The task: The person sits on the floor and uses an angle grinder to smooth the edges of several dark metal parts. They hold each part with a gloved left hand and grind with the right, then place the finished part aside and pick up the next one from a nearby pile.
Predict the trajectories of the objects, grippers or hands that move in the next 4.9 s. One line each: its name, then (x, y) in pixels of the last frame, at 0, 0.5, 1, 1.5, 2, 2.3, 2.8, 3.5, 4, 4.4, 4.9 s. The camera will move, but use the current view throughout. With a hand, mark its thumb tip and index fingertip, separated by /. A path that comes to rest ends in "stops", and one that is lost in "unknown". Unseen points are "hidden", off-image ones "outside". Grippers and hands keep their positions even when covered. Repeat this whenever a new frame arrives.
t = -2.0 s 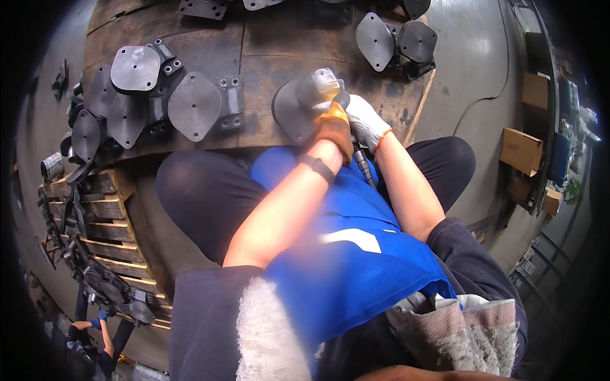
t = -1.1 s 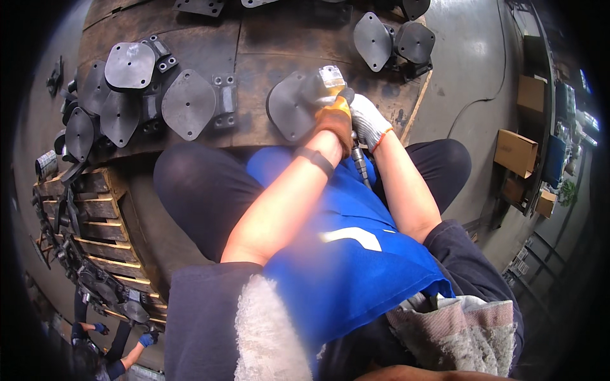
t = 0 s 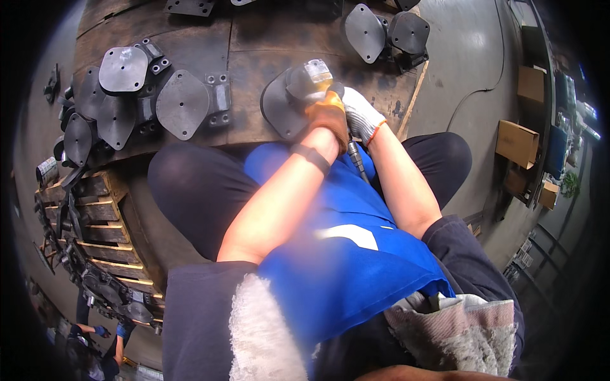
yellow pneumatic angle grinder: (327, 92) (363, 104) (356, 127) (353, 122) (343, 115) (333, 107) (328, 99) (333, 98) (335, 102) stops
dark metal bracket with oval plate: (288, 107) (291, 100) (260, 92) (284, 104) stops
left hand: (338, 137)/(331, 104) (312, 131)/(316, 142) (247, 128)/(239, 117) (327, 146)/(329, 131) (347, 134)/(338, 122) (338, 129)/(327, 119) (335, 125)/(328, 113) (334, 125)/(330, 115) (342, 137)/(334, 114) (342, 127)/(335, 119) (348, 138)/(336, 111)
right hand: (326, 95)/(319, 98) (350, 96)/(347, 101) (344, 133)/(343, 138) (348, 134)/(343, 133) (340, 126)/(339, 124) (329, 115)/(329, 118) (324, 103)/(320, 108) (327, 112)/(328, 106) (330, 110)/(332, 109) (335, 114)/(335, 112) (330, 112)/(332, 106)

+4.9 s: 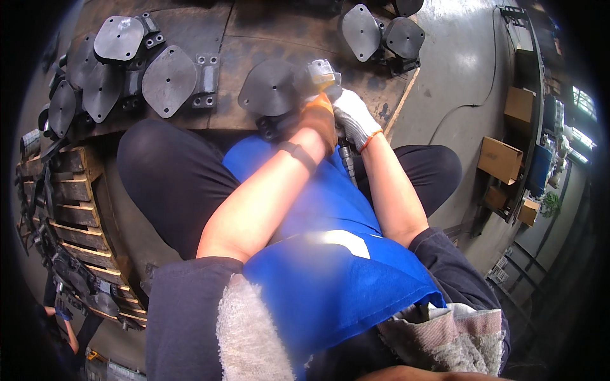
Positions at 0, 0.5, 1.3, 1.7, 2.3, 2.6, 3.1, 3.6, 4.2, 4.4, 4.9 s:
yellow pneumatic angle grinder: (328, 94) (330, 96) (326, 97) (327, 97) (327, 98) (335, 109) (338, 112) (330, 107) stops
left hand: (334, 134)/(324, 106) (332, 131)/(323, 111) (329, 117)/(323, 110) (328, 131)/(321, 111) (328, 131)/(320, 108) (338, 145)/(332, 121) (340, 149)/(335, 130) (333, 143)/(326, 126) (335, 143)/(328, 123) (334, 145)/(330, 127) (335, 145)/(326, 120)
right hand: (319, 104)/(321, 99) (324, 96)/(321, 101) (322, 101)/(320, 103) (323, 100)/(321, 103) (321, 104)/(319, 104) (333, 113)/(329, 116) (337, 116)/(331, 118) (326, 113)/(323, 117) stops

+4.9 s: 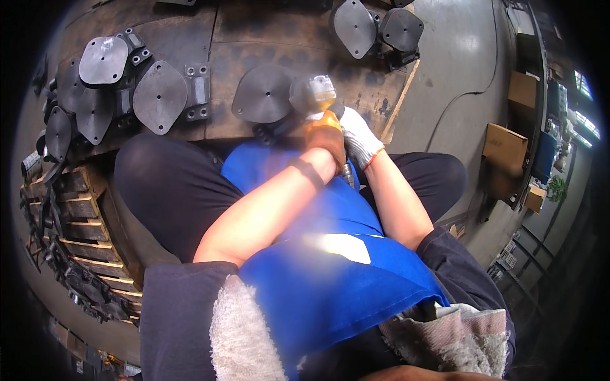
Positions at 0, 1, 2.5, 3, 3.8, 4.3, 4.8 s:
left hand: (334, 147)/(324, 121) (327, 141)/(318, 111) (334, 145)/(327, 138) (335, 147)/(328, 125) (333, 149)/(317, 119) (334, 150)/(317, 115) (328, 138)/(321, 123)
right hand: (326, 114)/(322, 115) (318, 101)/(313, 105) (324, 122)/(320, 123) (329, 115)/(321, 116) (322, 114)/(318, 116) stops

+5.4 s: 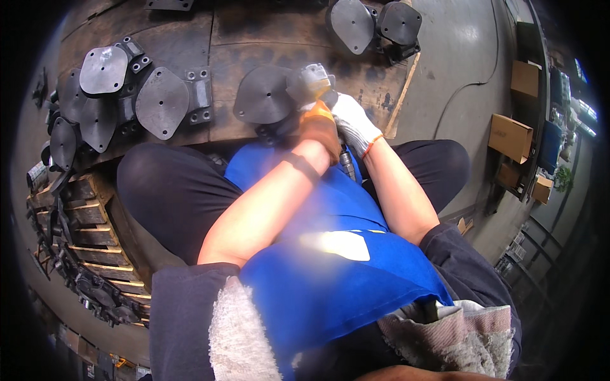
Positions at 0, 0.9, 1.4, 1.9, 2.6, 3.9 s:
yellow pneumatic angle grinder: (324, 97) (325, 99) (343, 111) (315, 123) (311, 119) (325, 124)
left hand: (333, 133)/(314, 111) (329, 138)/(321, 115) (346, 130)/(345, 128) (316, 140)/(307, 140) (309, 145)/(298, 128) (240, 71)/(233, 78)
right hand: (317, 104)/(317, 106) (322, 106)/(319, 107) (332, 122)/(329, 121) (320, 125)/(309, 127) (306, 128)/(308, 125) (309, 132)/(313, 135)

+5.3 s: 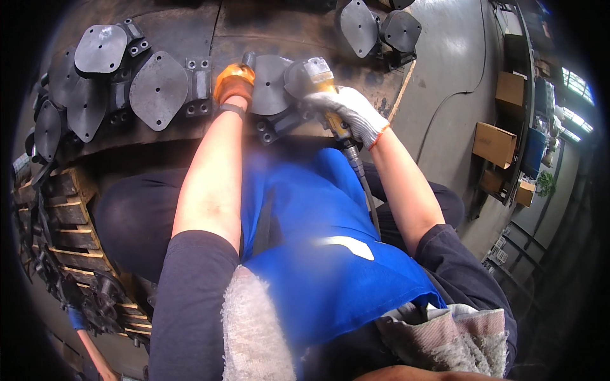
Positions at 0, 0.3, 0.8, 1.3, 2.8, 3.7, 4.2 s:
yellow pneumatic angle grinder: (328, 97) (335, 107) (333, 97) (334, 98) (358, 139) (355, 135) (351, 106)
dark metal bracket with oval plate: (272, 90) (273, 89) (273, 89) (274, 88) (253, 81) (252, 85) (265, 85)
left hand: (251, 59)/(241, 69) (250, 60)/(240, 69) (251, 60)/(240, 69) (251, 59)/(240, 68) (210, 79)/(203, 77) (222, 74)/(218, 71) (227, 60)/(226, 70)
right hand: (313, 100)/(318, 111) (320, 107)/(324, 117) (315, 98)/(321, 107) (318, 98)/(322, 106) (346, 134)/(346, 140) (342, 136)/(341, 138) (336, 113)/(339, 117)

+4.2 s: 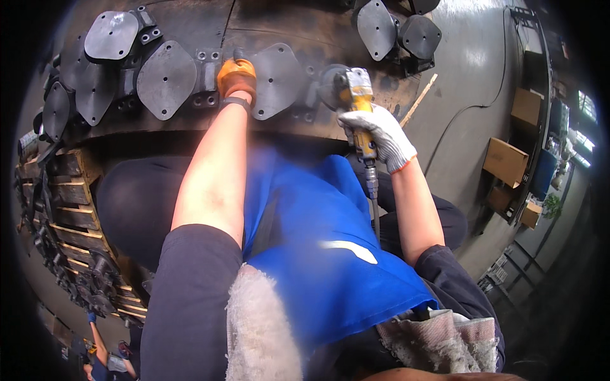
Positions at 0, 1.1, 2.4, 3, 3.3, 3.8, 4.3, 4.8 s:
yellow pneumatic angle grinder: (361, 110) (359, 113) (348, 125) (345, 129) (345, 134) (343, 143) (346, 144) (345, 135)
dark metal bracket with oval plate: (276, 81) (283, 82) (261, 84) stops
left hand: (239, 52)/(238, 63) (249, 51)/(245, 63) (228, 70)/(227, 68) stops
right hand: (344, 115)/(348, 120) (340, 120)/(345, 122) (335, 124)/(333, 132) (331, 132)/(332, 137) (330, 139)/(333, 143) (326, 153)/(329, 151) (331, 152)/(331, 153) (328, 141)/(333, 142)

